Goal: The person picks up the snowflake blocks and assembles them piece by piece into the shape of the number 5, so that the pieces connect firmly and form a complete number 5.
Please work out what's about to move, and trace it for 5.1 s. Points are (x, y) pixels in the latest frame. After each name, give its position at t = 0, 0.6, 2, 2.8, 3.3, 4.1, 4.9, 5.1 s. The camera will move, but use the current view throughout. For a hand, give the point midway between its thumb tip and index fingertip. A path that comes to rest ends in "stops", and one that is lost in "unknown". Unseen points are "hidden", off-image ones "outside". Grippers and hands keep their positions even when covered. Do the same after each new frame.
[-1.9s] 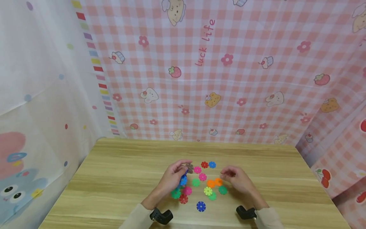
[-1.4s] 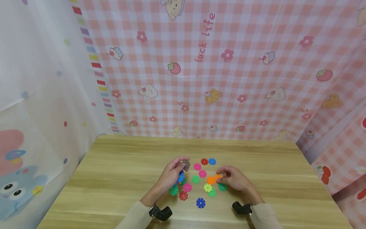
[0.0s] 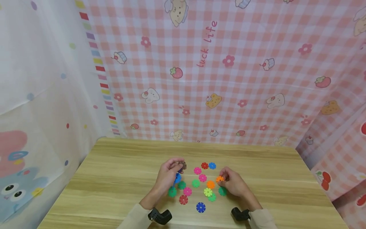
multicolored snowflake block assembly: (177, 178) (185, 182) (189, 181) (190, 180) stops
orange snowflake block: (220, 179) (213, 174) (198, 171) (200, 172) (199, 173) (200, 171) (198, 169) (197, 169)
left hand: (182, 160) (186, 162) (191, 166) stops
right hand: (217, 176) (212, 169) (199, 166) (200, 165) (198, 167) (200, 165) stops

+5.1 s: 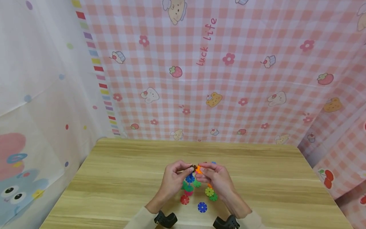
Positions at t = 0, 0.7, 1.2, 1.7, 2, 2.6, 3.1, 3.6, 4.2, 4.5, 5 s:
multicolored snowflake block assembly: (190, 178) (192, 178) (190, 179) (189, 182) (186, 183) (182, 180) (182, 181) (184, 182) (186, 182) (189, 183) (190, 183)
orange snowflake block: (198, 169) (199, 170) (197, 169) (197, 170) (194, 171) (189, 168) (189, 168) (192, 168) (192, 168) (194, 168) (197, 171)
green snowflake block: (223, 191) (223, 191) (223, 191) (223, 191) (223, 191) (223, 191) (223, 191) (226, 189) (217, 176) (209, 170) (206, 169)
left hand: (192, 166) (194, 166) (192, 164) (189, 164) (187, 164) (186, 160) (187, 161) (191, 165) (193, 166) (195, 165) (196, 168)
right hand: (198, 164) (199, 165) (196, 164) (202, 163) (215, 171) (225, 181) (221, 186) (223, 185) (215, 171) (209, 165) (205, 165)

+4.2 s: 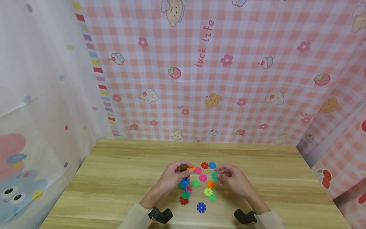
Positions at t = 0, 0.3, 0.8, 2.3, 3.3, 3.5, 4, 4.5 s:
orange snowflake block: (190, 169) (193, 168) (195, 171) (196, 175) (194, 169) (193, 168) hidden hidden
green snowflake block: (216, 176) (207, 169) (204, 169) (202, 173) (200, 168) (200, 167) (198, 168) (191, 167)
right hand: (214, 171) (207, 165) (204, 165) (201, 170) (199, 164) (200, 163) (200, 164) (213, 162)

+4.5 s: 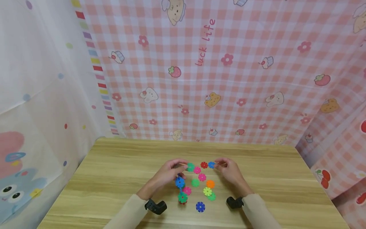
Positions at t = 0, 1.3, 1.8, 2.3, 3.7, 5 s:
light blue snowflake block: (212, 165) (214, 166) (214, 165) (214, 166) (199, 166) (200, 167)
right hand: (212, 162) (212, 163) (212, 163) (212, 160) (201, 162) (200, 162)

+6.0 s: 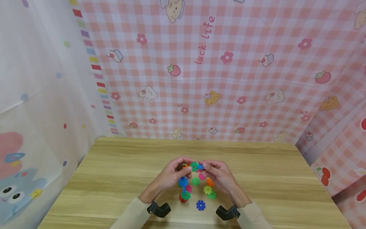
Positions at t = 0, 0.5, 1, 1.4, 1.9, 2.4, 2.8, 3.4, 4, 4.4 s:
green snowflake block: (194, 167) (195, 167) (193, 167) (189, 167) (186, 166) (184, 165) (185, 165) (185, 166) (187, 166) (188, 169)
light blue snowflake block: (200, 167) (201, 167) (199, 169) (196, 168) (193, 163) (191, 163) (192, 163) (191, 161) (194, 165) (196, 168)
orange snowflake block: (210, 183) (210, 183) (210, 183) (210, 183) (210, 183) (210, 183) (211, 181) (213, 181) (211, 175) (206, 168)
right hand: (200, 162) (200, 162) (198, 162) (197, 162) (207, 165) (210, 177) (208, 179) (210, 178) (210, 170) (205, 163)

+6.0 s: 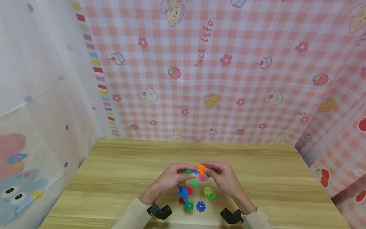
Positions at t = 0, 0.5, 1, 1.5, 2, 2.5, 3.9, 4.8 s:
multicolored snowflake block assembly: (182, 190) (183, 189) (184, 189) (186, 188) (183, 186) (181, 185) (179, 182) (180, 182)
orange snowflake block: hidden hidden hidden (184, 181) (182, 179) (179, 177) (176, 172) (176, 177)
light blue snowflake block: (196, 172) (196, 172) (197, 172) (197, 170) (194, 168) (190, 166) (187, 162) hidden
orange snowflake block: (201, 169) (201, 169) (202, 169) (201, 167) (199, 165) (196, 163) (191, 158) (188, 158)
dark blue snowflake block: (201, 206) (201, 206) (201, 206) (201, 206) (201, 206) (201, 206) (202, 203) (204, 171)
left hand: (195, 170) (196, 169) (196, 169) (196, 166) (193, 164) (190, 162) (186, 157) (186, 156)
right hand: (201, 165) (201, 165) (202, 164) (201, 163) (203, 162) (206, 182) (200, 200) (203, 167)

